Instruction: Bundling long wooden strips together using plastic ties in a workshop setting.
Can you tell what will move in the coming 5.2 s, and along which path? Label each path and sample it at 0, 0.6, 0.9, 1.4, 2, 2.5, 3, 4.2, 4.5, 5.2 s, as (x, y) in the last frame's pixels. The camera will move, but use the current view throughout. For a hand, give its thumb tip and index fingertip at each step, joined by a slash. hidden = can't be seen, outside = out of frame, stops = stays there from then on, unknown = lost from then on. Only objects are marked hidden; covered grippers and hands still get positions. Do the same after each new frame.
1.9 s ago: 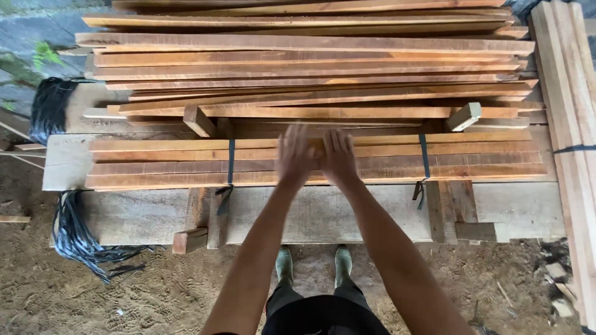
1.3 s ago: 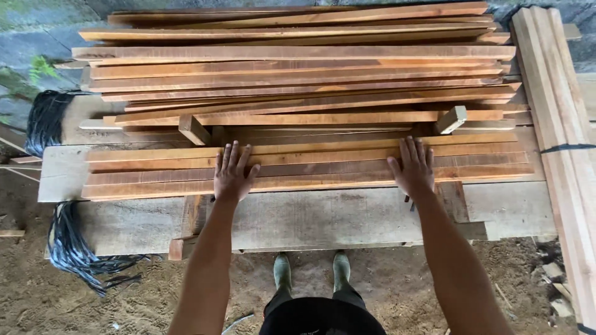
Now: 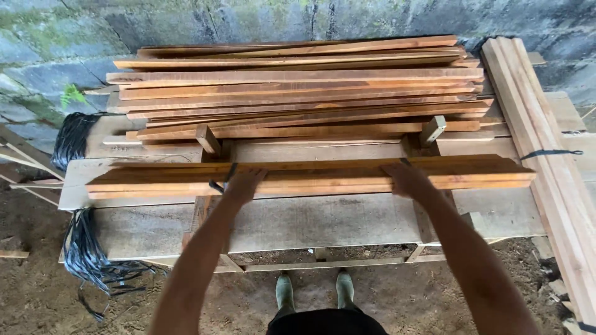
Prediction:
tied bundle of orange-brown wooden strips: (312, 177) (311, 165) (312, 163) (311, 161) (312, 160) (312, 159) (312, 158) (309, 160) (311, 163) (313, 184)
left hand: (251, 188)/(266, 169) (299, 171)/(296, 148) (299, 175)/(305, 151) (258, 173)/(253, 151) (259, 172)/(253, 151) (259, 171)/(253, 150) (258, 170)/(253, 150) (261, 171)/(257, 149) (260, 176)/(256, 156) (256, 196)/(255, 171)
right hand: (394, 193)/(382, 166) (334, 168)/(334, 151) (330, 175)/(327, 150) (379, 169)/(387, 148) (380, 168)/(388, 147) (380, 167)/(388, 147) (380, 166)/(388, 146) (381, 170)/(386, 147) (383, 172)/(387, 154) (393, 195)/(388, 172)

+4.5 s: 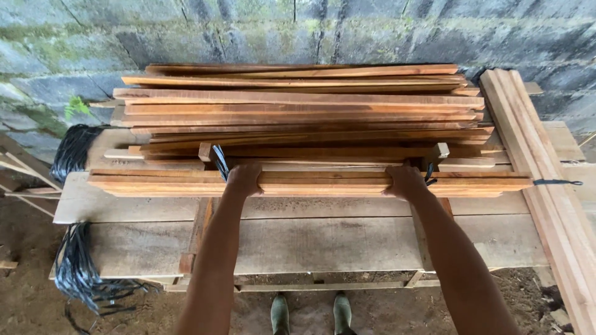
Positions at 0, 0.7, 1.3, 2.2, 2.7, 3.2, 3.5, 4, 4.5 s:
tied bundle of orange-brown wooden strips: (312, 183) (315, 205) (310, 192) stops
left hand: (261, 195)/(257, 175) (257, 216)/(257, 190) (262, 212)/(253, 188) (264, 229)/(251, 194) stops
right hand: (384, 194)/(388, 176) (395, 218)/(390, 194) (358, 202)/(370, 181) (353, 207)/(368, 185) stops

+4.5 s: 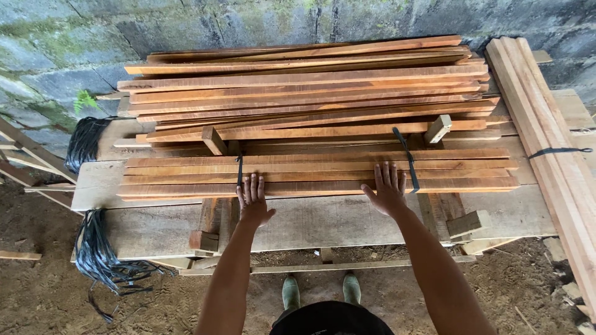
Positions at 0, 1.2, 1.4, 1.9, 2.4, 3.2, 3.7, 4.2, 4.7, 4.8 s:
tied bundle of orange-brown wooden strips: (319, 174) (319, 174) (319, 174) (317, 176) (320, 182) (388, 155) (486, 152) (481, 149) (522, 153) (547, 155)
left hand: (274, 211)/(260, 177) (274, 212)/(260, 177) (273, 204)/(258, 178) (286, 189)/(287, 197) (281, 192)/(281, 197) (314, 151)/(311, 151) (407, 137)/(395, 136) (432, 126)/(427, 133) (471, 126)/(453, 135) (501, 129)/(474, 137)
right hand: (362, 186)/(377, 165) (363, 185)/(378, 164) (366, 190)/(378, 170) (353, 168)/(356, 159) (330, 161)/(352, 173) (362, 131)/(392, 137) (448, 119)/(455, 115) (463, 105)/(469, 119) (546, 106)/(538, 120) (570, 114)/(558, 124)

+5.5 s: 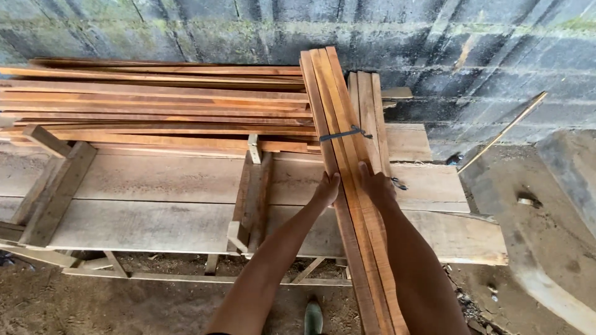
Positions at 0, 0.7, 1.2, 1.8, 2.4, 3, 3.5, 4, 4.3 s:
tied bundle of orange-brown wooden strips: (356, 191) (362, 193) stops
left hand: (342, 174)/(327, 175) (350, 181)/(338, 173) (357, 188)/(351, 179) (356, 180)/(352, 173) (354, 198)/(347, 180) (351, 196)/(347, 183) (350, 198)/(347, 183) (330, 177)/(328, 159) (287, 179)/(289, 159)
right hand: (359, 164)/(376, 181) (373, 170)/(386, 188) (345, 188)/(367, 165) (350, 181)/(367, 160) (365, 191)/(378, 183) (380, 179)/(390, 195) (377, 184)/(385, 199) (359, 173)/(373, 170) (322, 178)/(336, 160)

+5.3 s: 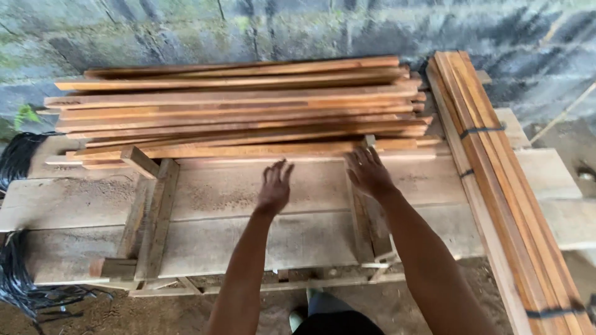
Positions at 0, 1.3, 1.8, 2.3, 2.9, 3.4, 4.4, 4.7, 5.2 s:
left hand: (284, 183)/(293, 164) (166, 162)/(164, 146) (159, 158)/(155, 154) (157, 160)/(157, 149) (160, 157)/(158, 148) (159, 166)/(161, 146) (221, 227)/(210, 207) stops
right hand: (348, 170)/(347, 155) (353, 164)/(372, 137) (349, 163)/(373, 133) (348, 168)/(369, 134) (360, 159)/(372, 132) (361, 163)/(378, 137) (281, 225)/(301, 202) (277, 232)/(300, 206) (279, 232)/(303, 206)

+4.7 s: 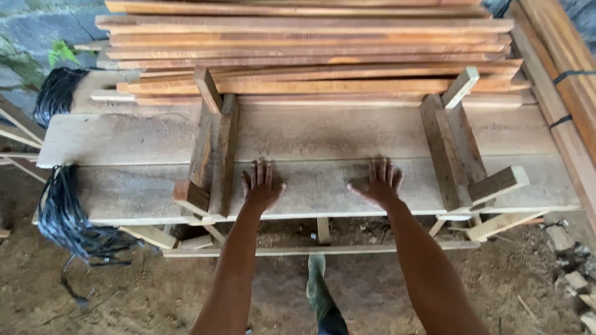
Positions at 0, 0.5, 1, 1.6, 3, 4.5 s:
left hand: (284, 185)/(270, 164) (282, 182)/(271, 163) (283, 183)/(270, 163) (286, 184)/(273, 156) (278, 97)/(265, 81) (276, 98)/(267, 89)
right hand: (349, 185)/(371, 159) (350, 186)/(373, 161) (350, 185)/(373, 160) (357, 169)/(373, 146) (347, 99)/(360, 72) (360, 93)/(363, 75)

